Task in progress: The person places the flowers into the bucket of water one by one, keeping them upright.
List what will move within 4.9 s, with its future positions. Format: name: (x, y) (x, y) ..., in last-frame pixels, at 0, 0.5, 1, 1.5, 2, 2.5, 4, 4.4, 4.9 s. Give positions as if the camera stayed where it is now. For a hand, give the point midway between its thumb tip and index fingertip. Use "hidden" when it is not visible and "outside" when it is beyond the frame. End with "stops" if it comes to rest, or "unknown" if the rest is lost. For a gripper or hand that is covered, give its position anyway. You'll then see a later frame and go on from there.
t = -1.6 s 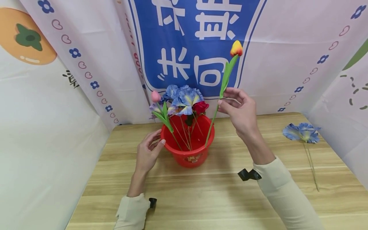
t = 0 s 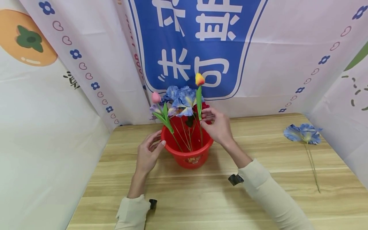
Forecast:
blue iris with long stem: (305, 143) (305, 143) (305, 143) (305, 143) (305, 143) (305, 143) (303, 144) (290, 134) (272, 122)
right hand: (196, 117) (206, 120) (233, 126) (266, 132) (294, 140) (305, 142) (299, 151) (287, 145) (267, 133)

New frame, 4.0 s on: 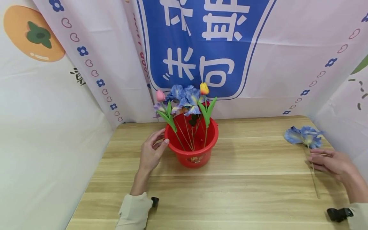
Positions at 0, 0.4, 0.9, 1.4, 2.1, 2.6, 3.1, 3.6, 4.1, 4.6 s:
blue iris with long stem: (308, 146) (295, 135) (277, 122) (259, 109) (229, 93) (199, 87) (175, 93) (181, 102) (178, 112) (180, 111)
right hand: (303, 153) (291, 147) (271, 135) (248, 121) (220, 107) (193, 102) (170, 106) (177, 110) (177, 119) (178, 121)

